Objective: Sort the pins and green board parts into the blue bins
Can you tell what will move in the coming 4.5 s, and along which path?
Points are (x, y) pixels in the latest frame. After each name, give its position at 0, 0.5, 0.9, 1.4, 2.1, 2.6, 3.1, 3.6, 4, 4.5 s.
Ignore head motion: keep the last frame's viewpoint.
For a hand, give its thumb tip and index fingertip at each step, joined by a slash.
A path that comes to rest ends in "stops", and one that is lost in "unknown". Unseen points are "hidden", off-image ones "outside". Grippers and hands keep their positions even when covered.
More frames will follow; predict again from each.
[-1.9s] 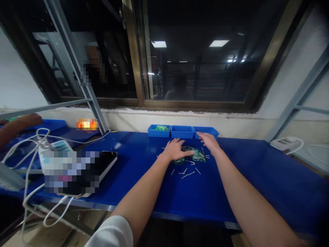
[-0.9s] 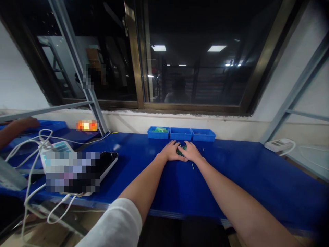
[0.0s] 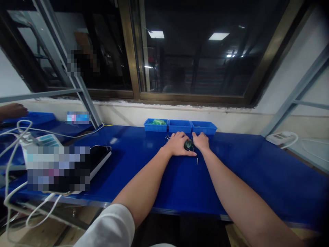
left hand: (196, 156)/(189, 142) (195, 154)/(187, 141) (190, 148)/(184, 139) (190, 145)/(186, 139) (186, 135)/(187, 132) (183, 131)/(181, 130) (181, 132)/(181, 131) (176, 133)/(174, 126) (177, 135)/(174, 131) (178, 139)/(176, 138)
right hand: (194, 131)/(200, 133) (189, 131)/(186, 135) (192, 138)/(193, 138) (189, 140)/(191, 140) (184, 133)/(184, 135) (182, 133)/(183, 132) (186, 132)/(185, 131) (194, 130)/(199, 122) (192, 132)/(193, 126) (184, 138)/(184, 137)

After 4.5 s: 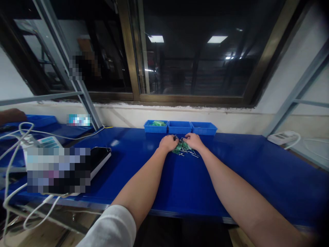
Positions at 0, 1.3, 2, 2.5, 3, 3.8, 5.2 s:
bagged green board part: (186, 145) (186, 145) (186, 145) (186, 145) (186, 145) (186, 145) (184, 134)
left hand: (178, 139)/(176, 139) (183, 137)/(185, 136) (180, 131)/(180, 136) (180, 131)/(179, 138) (177, 134)/(175, 134) (180, 138)/(177, 136) (183, 137)/(182, 132)
right hand: (184, 139)/(184, 138) (185, 129)/(184, 132) (185, 129)/(186, 136) (189, 128)/(188, 132) unknown

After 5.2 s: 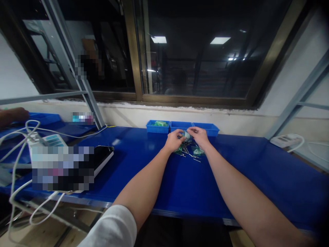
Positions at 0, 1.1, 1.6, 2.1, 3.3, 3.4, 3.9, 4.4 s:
bagged green board part: (186, 135) (184, 131) (177, 125) (159, 125) hidden hidden hidden hidden
bagged green board part: (198, 152) (198, 152) (198, 152) (198, 152) hidden hidden (194, 144) (189, 135)
left hand: (185, 138)/(184, 133) (182, 134)/(179, 127) (176, 129)/(176, 126) (164, 126)/(157, 120) (187, 142)/(182, 141) (187, 142)/(182, 141) (190, 141)/(187, 137) (187, 135)/(187, 138)
right hand: (188, 131)/(188, 130) (185, 134)/(187, 134) (185, 134)/(187, 130) (184, 137)/(184, 134) (189, 133)/(193, 140) (189, 133)/(193, 140) (197, 124)/(193, 134) unknown

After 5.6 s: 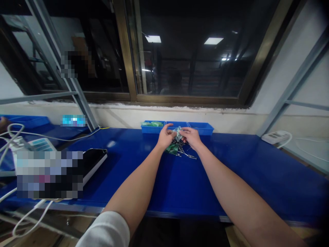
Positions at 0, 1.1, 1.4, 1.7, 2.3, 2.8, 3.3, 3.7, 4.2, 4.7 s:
bagged green board part: (178, 134) (152, 125) hidden hidden hidden hidden hidden hidden hidden hidden
bagged green board part: (173, 148) (173, 148) (173, 148) (173, 148) (174, 142) (177, 131) (177, 133) (179, 133) (175, 129) (165, 127)
left hand: (176, 133)/(174, 126) (160, 132)/(155, 126) (161, 134)/(153, 126) (160, 134)/(153, 125) (169, 131)/(169, 131) (177, 135)/(176, 130) (173, 134)/(176, 132) (176, 132)/(174, 126) (170, 129)/(171, 128) unknown
right hand: (179, 131)/(181, 130) (179, 136)/(178, 132) (181, 136)/(180, 134) (177, 142)/(178, 139) (175, 143)/(177, 139) (180, 135)/(182, 131) (181, 134)/(180, 132) (181, 131)/(182, 131) (182, 129)/(181, 132) (181, 130)/(180, 137)

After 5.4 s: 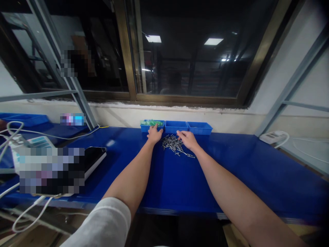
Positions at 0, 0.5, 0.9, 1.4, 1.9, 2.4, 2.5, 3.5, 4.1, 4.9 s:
left hand: (163, 130)/(158, 124) (165, 134)/(157, 124) (168, 135)/(160, 125) (167, 136)/(167, 134) (171, 142)/(170, 143) (171, 140)/(170, 142) (171, 139)/(171, 141) (168, 135)/(165, 131) (175, 140)/(172, 139) (173, 139)/(172, 138)
right hand: (178, 132)/(178, 138) (178, 132)/(178, 139) (178, 133)/(178, 137) (174, 142)/(173, 140) (174, 142)/(173, 141) (175, 140)/(174, 140) (175, 139)/(174, 139) (183, 133)/(182, 131) (187, 135)/(192, 125) (192, 136)/(193, 135)

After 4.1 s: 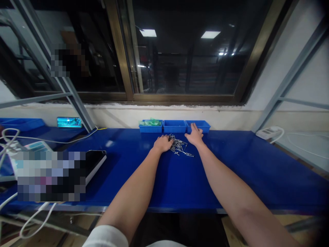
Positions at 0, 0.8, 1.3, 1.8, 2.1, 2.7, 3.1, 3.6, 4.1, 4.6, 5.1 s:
left hand: (173, 139)/(171, 138) (172, 139)/(171, 138) (173, 138)/(173, 133) (175, 135)/(175, 137) (175, 135)/(176, 135) (167, 134)/(167, 131) (167, 136)/(167, 133) (177, 141)/(174, 135) (178, 142)/(175, 138) (177, 138)/(177, 134) (175, 134)/(177, 135)
right hand: (186, 134)/(190, 124) (191, 135)/(192, 133) (184, 136)/(183, 138) (179, 135)/(179, 135) (181, 134)/(179, 134) (191, 130)/(191, 128) (190, 132)/(194, 123) (186, 136)/(184, 135) (182, 143)/(181, 142) (180, 137)/(180, 140) (179, 132)/(179, 139)

